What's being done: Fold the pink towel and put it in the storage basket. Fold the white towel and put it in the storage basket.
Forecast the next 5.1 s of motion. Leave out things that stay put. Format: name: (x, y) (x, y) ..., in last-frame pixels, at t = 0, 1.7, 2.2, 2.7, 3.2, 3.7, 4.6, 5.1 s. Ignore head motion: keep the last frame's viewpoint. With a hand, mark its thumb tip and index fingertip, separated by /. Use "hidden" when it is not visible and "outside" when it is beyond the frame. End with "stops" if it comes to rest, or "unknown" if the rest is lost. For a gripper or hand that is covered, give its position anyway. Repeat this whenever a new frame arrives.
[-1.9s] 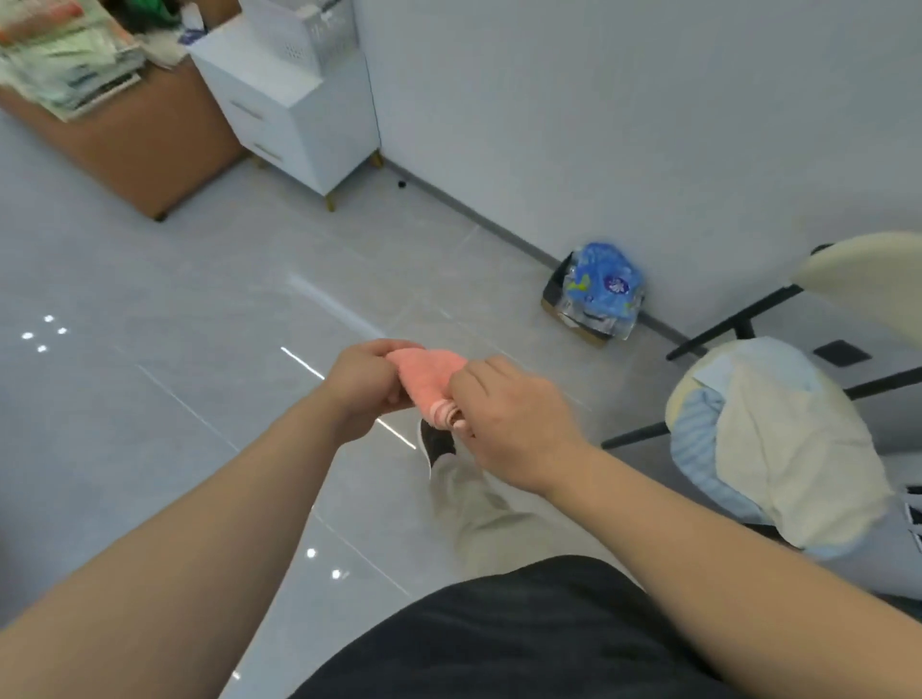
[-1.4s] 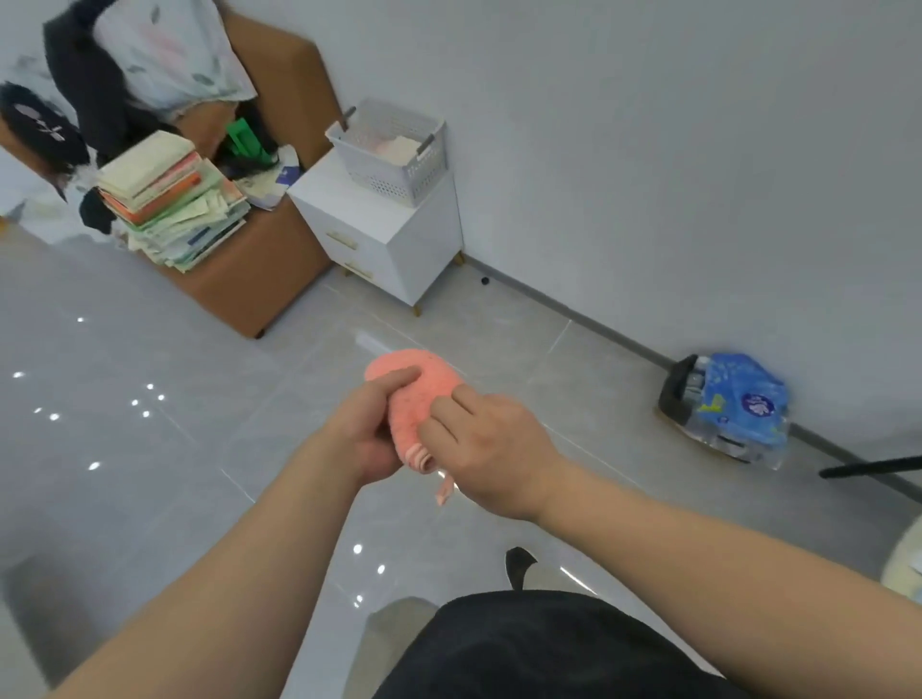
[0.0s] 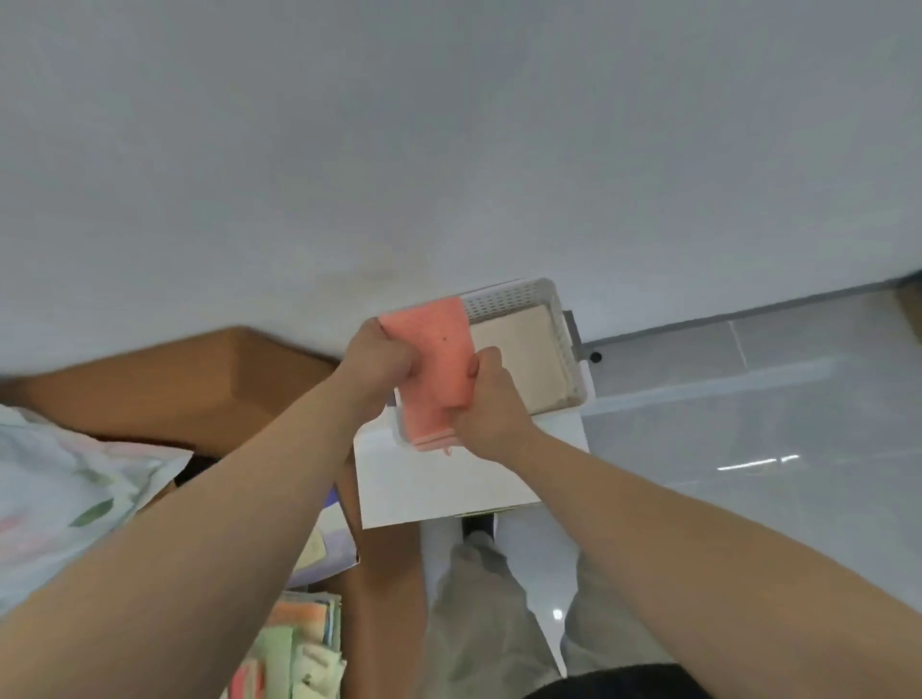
pink towel: (435, 369) (439, 367) (432, 376) (424, 388) (528, 414) hidden hidden hidden
left hand: (410, 367)/(417, 342) (429, 356)/(431, 367) unknown
right hand: (455, 412)/(470, 379) (429, 417)/(428, 410) unknown

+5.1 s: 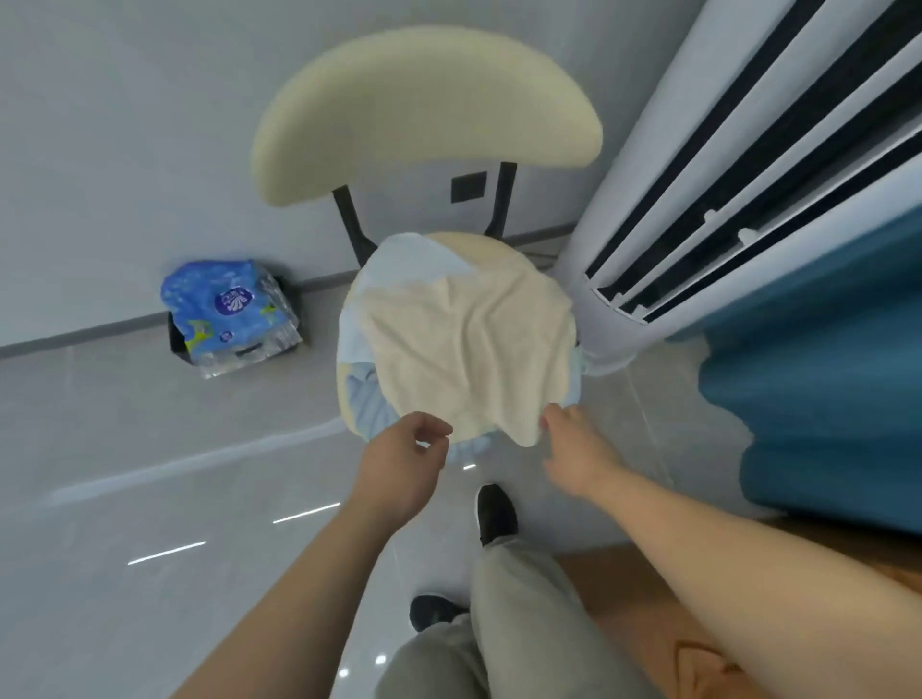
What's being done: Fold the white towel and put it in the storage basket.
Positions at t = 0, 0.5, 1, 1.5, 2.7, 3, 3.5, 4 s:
off-white towel with red band: (473, 350) (477, 353) (496, 324) (495, 369) (295, 539) (323, 564) (347, 603) (369, 621)
left hand: (439, 437)/(450, 433) (480, 467)/(485, 455) (538, 536)/(534, 506) (628, 566)/(536, 524) outside outside outside outside
right hand: (553, 458)/(544, 432) (541, 432)/(528, 415) (609, 338)/(596, 340) (596, 533)/(575, 510) (282, 647)/(308, 667) (341, 662)/(290, 667) (350, 674)/outside (382, 658)/(389, 662)

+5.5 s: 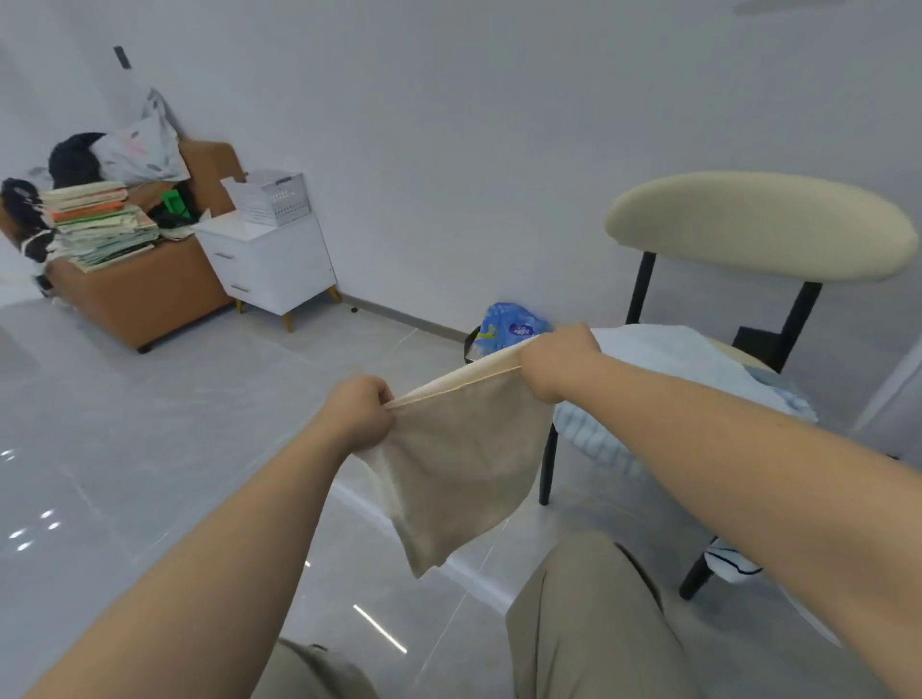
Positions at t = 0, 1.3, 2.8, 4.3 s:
off-white towel with red band: (454, 458) (416, 486) (415, 472) (394, 477)
left hand: (371, 413)/(388, 411) (335, 449)/(361, 438) (340, 450)/(349, 442) (359, 437)/(356, 431)
right hand: (547, 368)/(539, 373) (503, 455)/(503, 451) (496, 416)/(500, 414) (477, 447)/(478, 454)

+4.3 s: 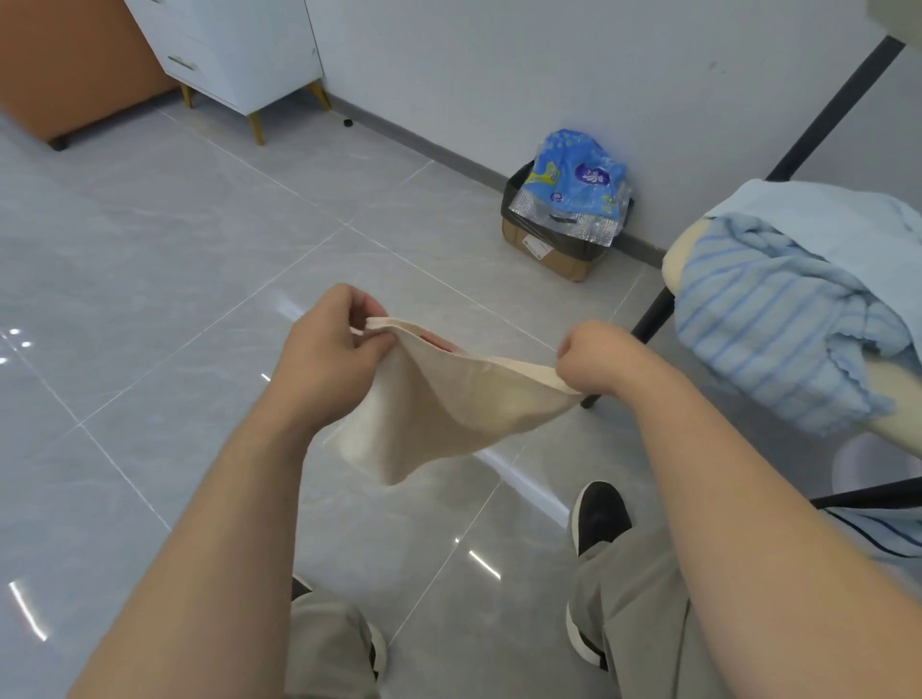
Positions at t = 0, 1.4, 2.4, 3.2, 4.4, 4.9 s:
off-white towel with red band: (439, 396) (455, 413) (455, 390) (448, 404) (434, 424) (470, 409)
left hand: (386, 328)/(382, 318) (457, 396)/(454, 400) (343, 397)/(344, 410) (300, 375)/(321, 378) (382, 336)/(382, 331) (457, 339)/(428, 306)
right hand: (573, 358)/(567, 366) (533, 282)/(525, 288) (605, 288)/(580, 267) (585, 293)/(593, 320) (503, 383)/(472, 366) (462, 352)/(458, 341)

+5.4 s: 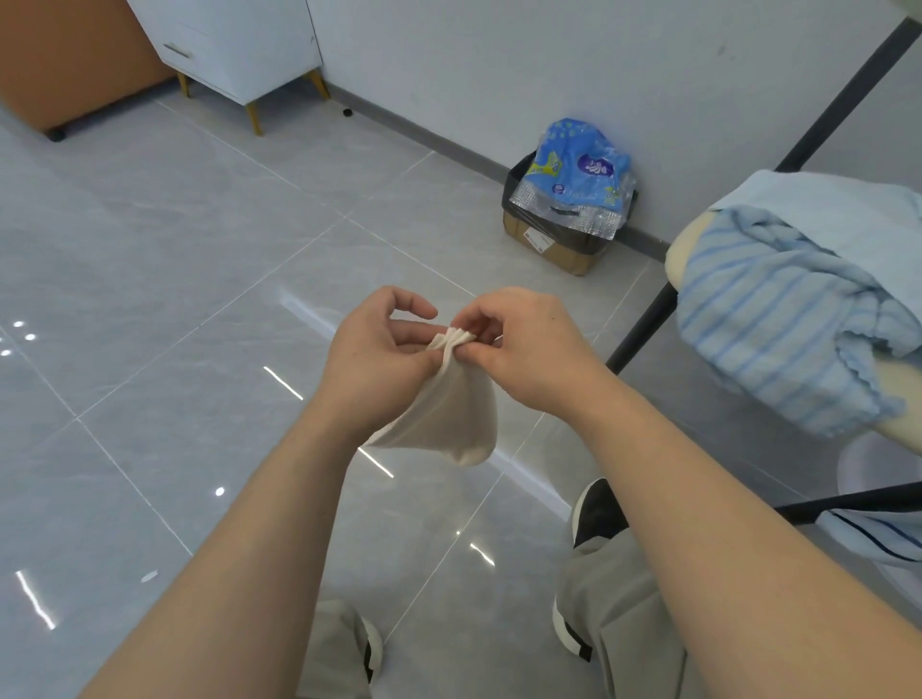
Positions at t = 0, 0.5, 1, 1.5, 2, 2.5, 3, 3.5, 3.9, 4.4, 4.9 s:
off-white towel with red band: (449, 406) (454, 413) (444, 406) (451, 412) (444, 408) (459, 403) (461, 405) (464, 388) (464, 403) (470, 421) (472, 446)
left hand: (436, 356)/(431, 319) (438, 335)/(414, 325) (435, 353)/(426, 333) (439, 342)/(418, 324) (403, 377)/(424, 337) (393, 405)/(398, 409) (396, 376)/(430, 354) (385, 387)/(441, 375) (440, 369)/(426, 369) (464, 387)/(450, 389) (466, 390)/(473, 369)
right hand: (457, 347)/(451, 329) (454, 347)/(451, 334) (456, 350)/(453, 329) (453, 351)/(457, 337) (457, 356)/(440, 324) (489, 341)/(477, 331) (525, 324)/(519, 319) (529, 326)/(519, 324) (527, 331)/(518, 326) (458, 387)/(458, 365) (474, 391)/(485, 384)

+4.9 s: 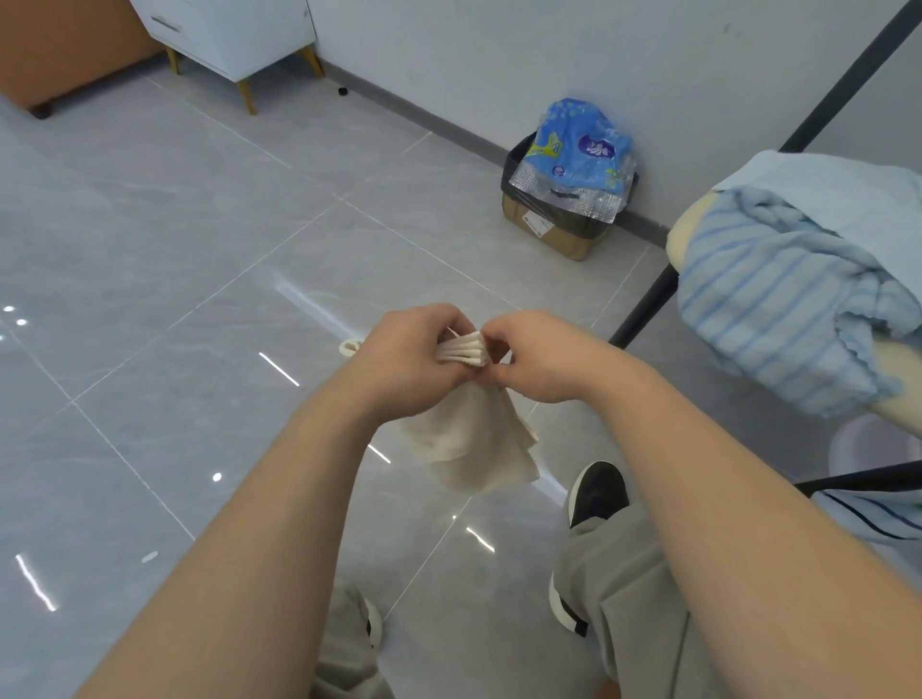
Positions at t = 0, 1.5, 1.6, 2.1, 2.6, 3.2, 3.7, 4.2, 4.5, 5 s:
off-white towel with red band: (473, 425) (413, 380) (416, 381) (397, 365) (438, 374) (457, 374) (452, 369) (457, 345) (464, 354) (463, 436)
left hand: (467, 369)/(474, 349) (396, 297)/(399, 284) (393, 288)/(396, 279) (254, 276)/(259, 278) (295, 306)/(309, 303) (317, 310)/(327, 317) (296, 325)/(311, 308) (301, 315)/(310, 324) (336, 311)/(333, 343) (340, 441)/(356, 426)
right hand: (474, 371)/(486, 364) (483, 440)/(477, 423) (492, 452)/(484, 434) (549, 391)/(519, 365) (593, 372)/(586, 378) (605, 366)/(609, 388) (592, 330)/(599, 353) (603, 285)/(606, 275) (585, 304)/(614, 295) (591, 464)/(599, 446)

